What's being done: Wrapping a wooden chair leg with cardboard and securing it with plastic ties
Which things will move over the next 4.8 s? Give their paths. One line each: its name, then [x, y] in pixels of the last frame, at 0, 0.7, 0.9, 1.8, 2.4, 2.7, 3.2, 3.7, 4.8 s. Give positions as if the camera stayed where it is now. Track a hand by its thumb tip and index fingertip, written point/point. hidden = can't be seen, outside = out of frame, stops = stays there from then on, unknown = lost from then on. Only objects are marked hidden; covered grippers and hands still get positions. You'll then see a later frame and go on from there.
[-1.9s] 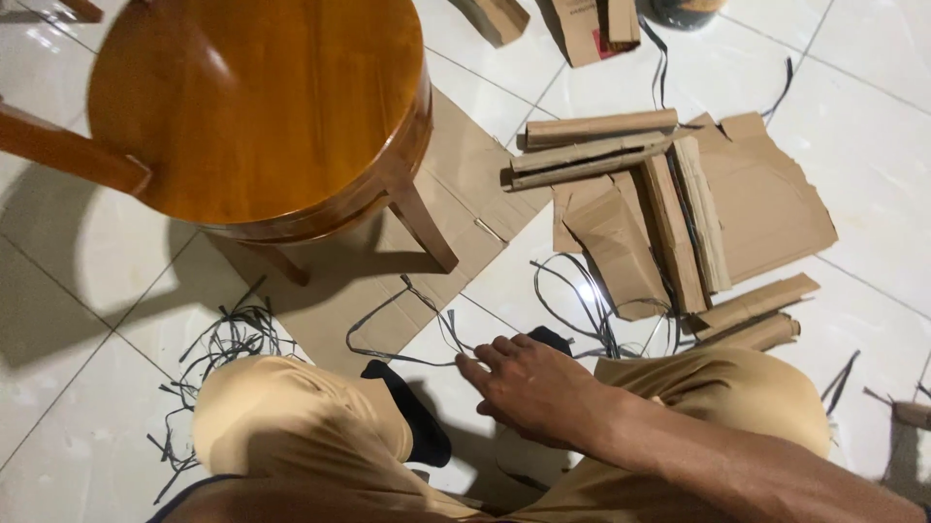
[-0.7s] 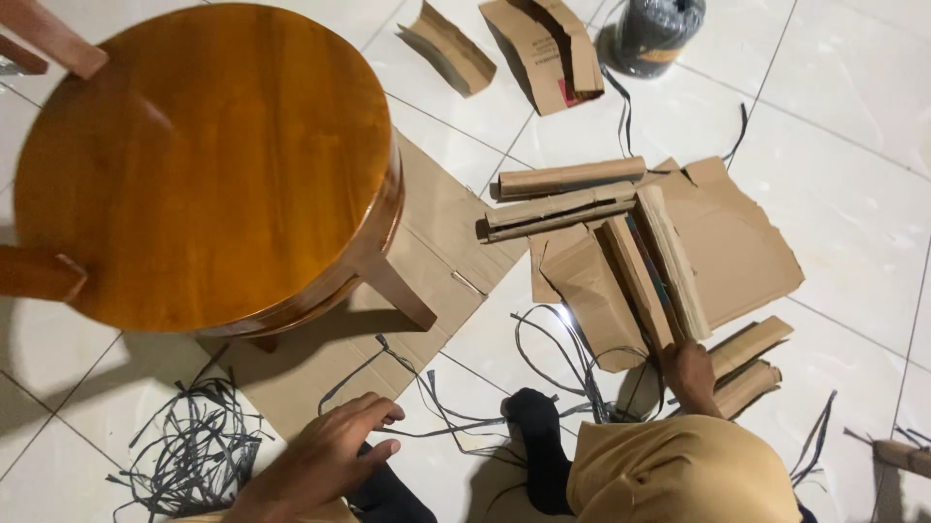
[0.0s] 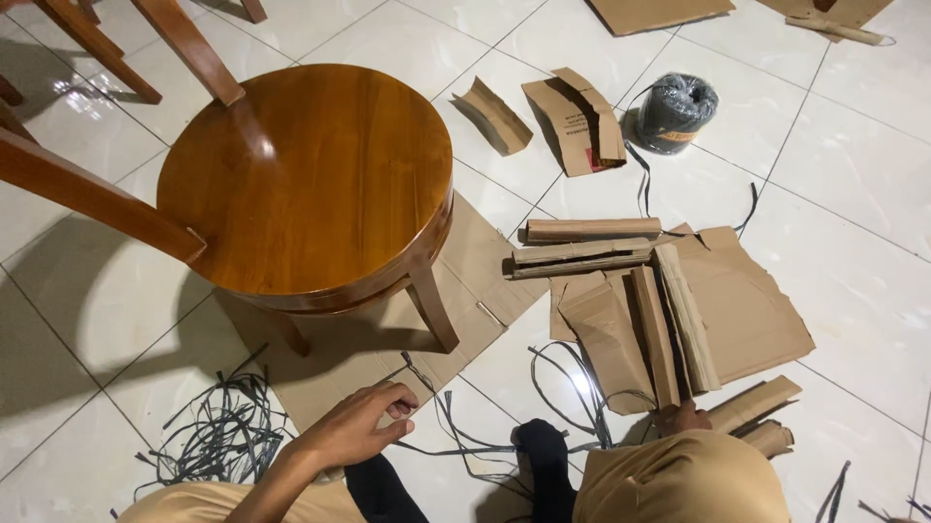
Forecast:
folded cardboard strip: [655, 337] [721, 339] [602, 348] [468, 312] [460, 326] [458, 320] [454, 315] [433, 312] [437, 298]
left hand: [406, 428]/[411, 413] [402, 394]/[413, 376] [478, 373]/[489, 320] [456, 346]/[455, 330] [433, 334]/[437, 318] [431, 328]/[436, 313] [430, 320]/[421, 315] [398, 327]/[384, 316] [455, 295]/[437, 303]
right hand: [653, 419]/[665, 425] [759, 346]/[772, 341] [618, 317]/[621, 313] [495, 347]/[486, 333] [502, 322]/[497, 314] [510, 313]/[497, 305] [492, 293]/[483, 289] [471, 297]/[455, 286] [423, 315]/[455, 303]

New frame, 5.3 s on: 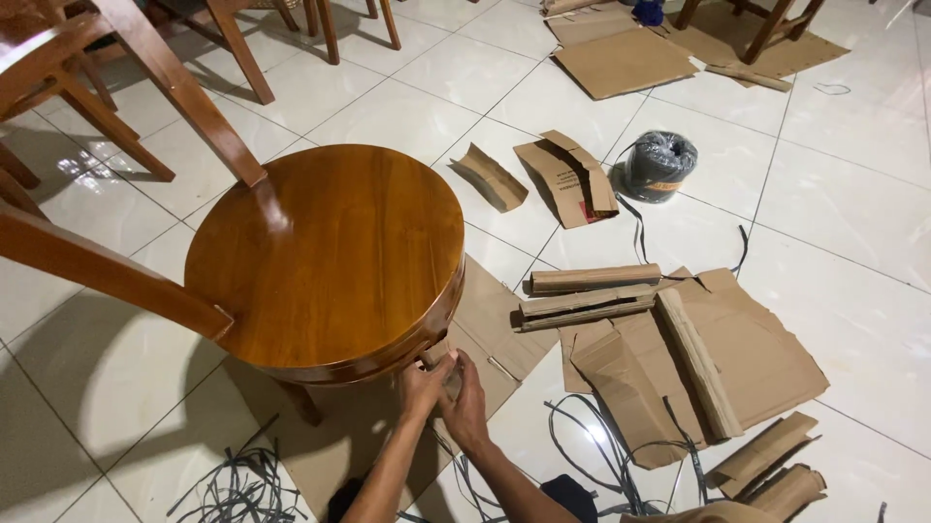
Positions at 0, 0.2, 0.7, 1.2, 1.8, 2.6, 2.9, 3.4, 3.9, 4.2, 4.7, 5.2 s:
round wooden chair: [324, 257] [324, 257] [324, 257] [324, 257] [324, 257] [319, 269] [306, 259] [313, 254] stops
folded cardboard strip: [444, 369] [444, 367] [439, 363] [438, 364] [438, 363] [393, 399] [385, 401] [390, 404] [398, 388] [399, 396] [399, 404] [390, 393]
left hand: [452, 357]/[425, 355] [452, 359]/[428, 364] [453, 361]/[420, 356] [450, 376]/[418, 388] [349, 412]/[340, 410] [243, 346]/[244, 345] [354, 410]/[349, 415] [412, 395]/[386, 421] [391, 393]/[392, 402] [387, 409]/[387, 401] [389, 396]/[381, 405] [385, 408]/[378, 408]
right hand: [436, 388]/[458, 352] [433, 388]/[459, 351] [439, 362]/[445, 342] [435, 359]/[437, 341] [425, 375]/[425, 354] [372, 418]/[396, 385] [377, 424]/[392, 388] [400, 443]/[419, 408] [400, 384]/[398, 354] [386, 390]/[389, 357] [381, 397]/[383, 363] [377, 395]/[397, 360]

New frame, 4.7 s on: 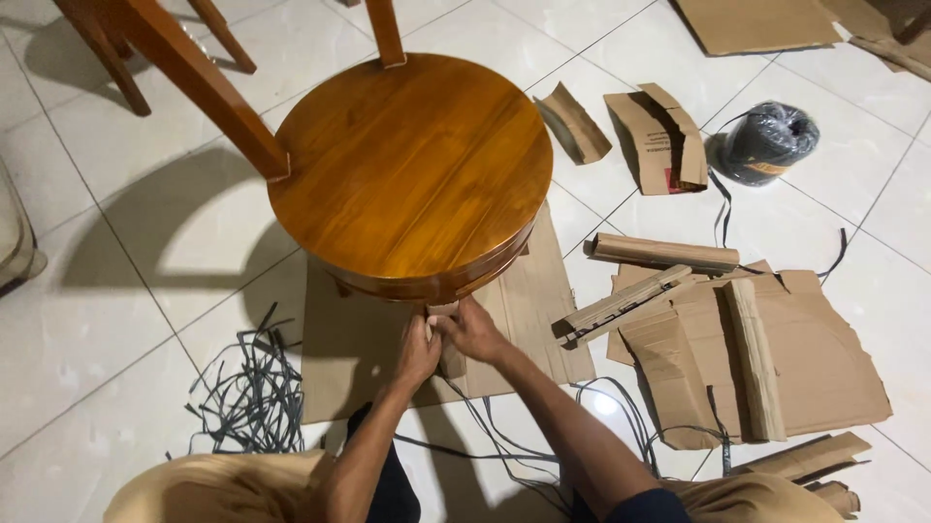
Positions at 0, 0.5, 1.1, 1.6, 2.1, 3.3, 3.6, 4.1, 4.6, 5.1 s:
folded cardboard strip: [448, 337] [442, 325] [443, 318] [446, 338] [441, 324] [451, 332] [455, 340] [463, 304] [471, 310] [475, 304]
left hand: [439, 328]/[430, 335] [433, 338]/[427, 337] [436, 337]/[427, 332] [445, 326]/[428, 321] [451, 310]/[422, 308] [456, 305]/[431, 312] [433, 338]/[423, 325] [301, 370]/[288, 392] [322, 386]/[326, 390] [288, 367]/[292, 370]
right hand: [435, 326]/[442, 296] [433, 324]/[455, 296] [436, 319]/[450, 301] [456, 351]/[463, 335] [479, 430]/[479, 412] [463, 371]/[474, 342] [448, 331]/[464, 303] [450, 305]/[472, 285] [468, 314]/[481, 296] [471, 306]/[489, 282]

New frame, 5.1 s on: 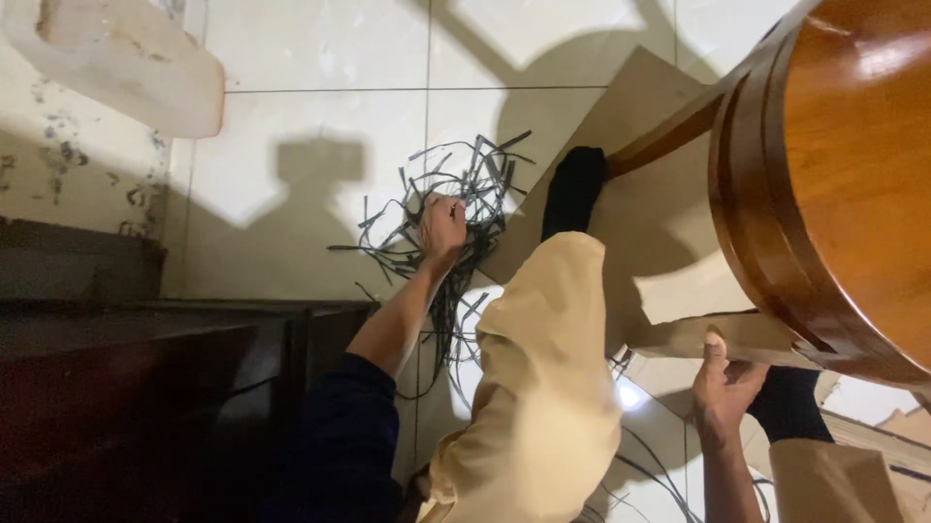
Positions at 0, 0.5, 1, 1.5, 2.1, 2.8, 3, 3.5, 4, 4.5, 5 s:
folded cardboard strip: [713, 337] [709, 336] [689, 331] [683, 359] [690, 364] [676, 354] stops
black plastic tie: [454, 212] [457, 200] [611, 216] [695, 325] [697, 324] hidden hidden hidden hidden hidden [699, 317]
left hand: [460, 206]/[459, 210] [463, 185]/[464, 184] [592, 235]/[612, 209] [726, 364]/[666, 326] [734, 363]/[678, 319] [685, 322]/[661, 303] [691, 321]/[666, 303] [677, 309]/[652, 295] [669, 301]/[646, 288] [660, 295]/[638, 285] [679, 312]/[647, 297]
right hand: [709, 339]/[753, 330] [702, 343]/[738, 321] [686, 333]/[702, 320] [676, 343]/[730, 331] [734, 361]/[731, 321] [757, 316]/[728, 307] [751, 316]/[723, 304] [757, 321]/[746, 309] [752, 331]/[745, 318] [750, 349]/[745, 334] [803, 384]/[800, 359]

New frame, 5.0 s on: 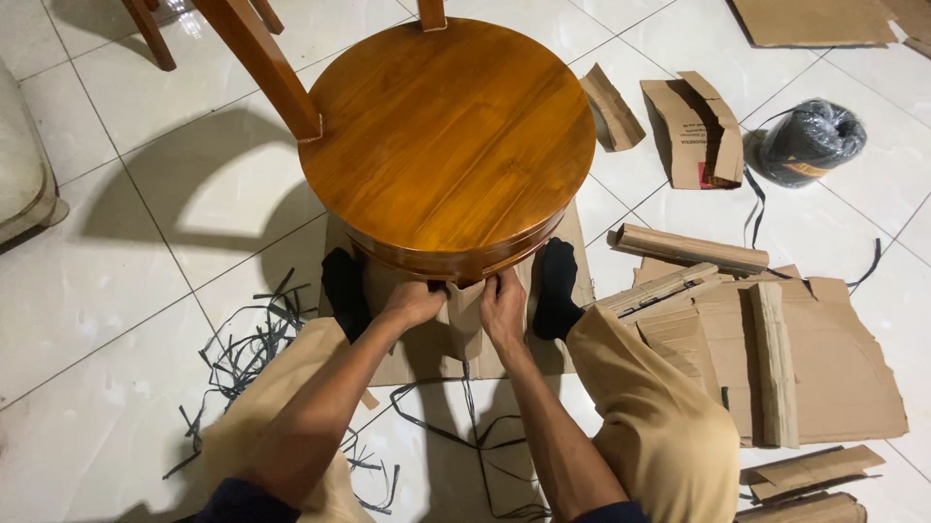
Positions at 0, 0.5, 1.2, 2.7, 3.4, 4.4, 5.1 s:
folded cardboard strip: [465, 320] [460, 310] [459, 312] [456, 286] stops
black plastic tie: [441, 288] [440, 281] [459, 282] [472, 299] [477, 300] [468, 286] [469, 289]
left hand: [442, 294]/[429, 301] [440, 286]/[434, 289] [451, 282]/[442, 293] [474, 288]/[479, 292] [478, 295]/[480, 293] [467, 292]/[466, 301] [469, 294]/[466, 305]
right hand: [493, 278]/[485, 267] [470, 295]/[474, 260] [454, 288]/[471, 261] [471, 310]/[462, 318] [488, 297]/[478, 295] [487, 288]/[488, 284] [474, 294]/[470, 298]

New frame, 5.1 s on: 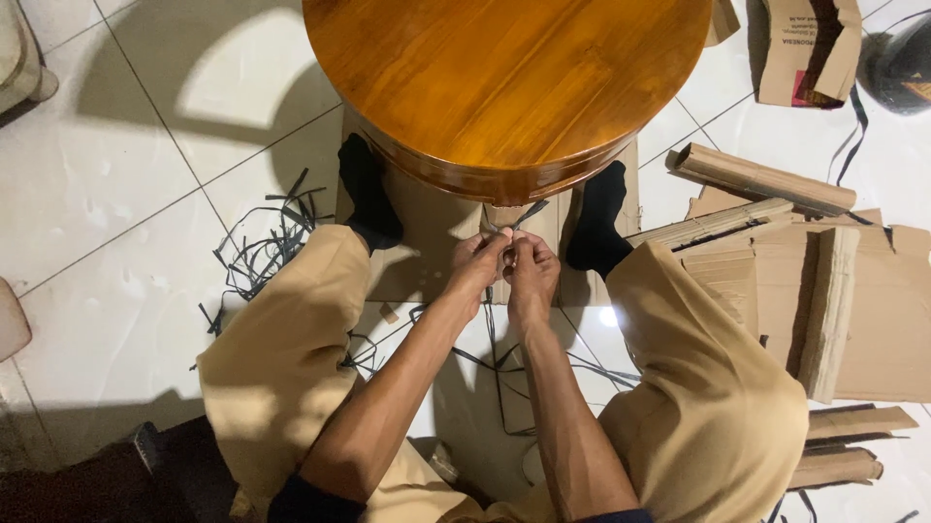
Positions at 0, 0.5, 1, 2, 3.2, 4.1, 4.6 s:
left hand: [511, 233]/[505, 245] [507, 237]/[509, 245] [491, 232]/[493, 233] [480, 237]/[480, 241] [508, 226]/[509, 228] [512, 226]/[505, 220] [514, 226]/[511, 221]
right hand: [517, 233]/[511, 236] [523, 235]/[537, 230] [544, 235]/[542, 218] [541, 184]/[538, 181] [528, 216]/[526, 222] [513, 236]/[504, 243] [530, 228]/[531, 217]

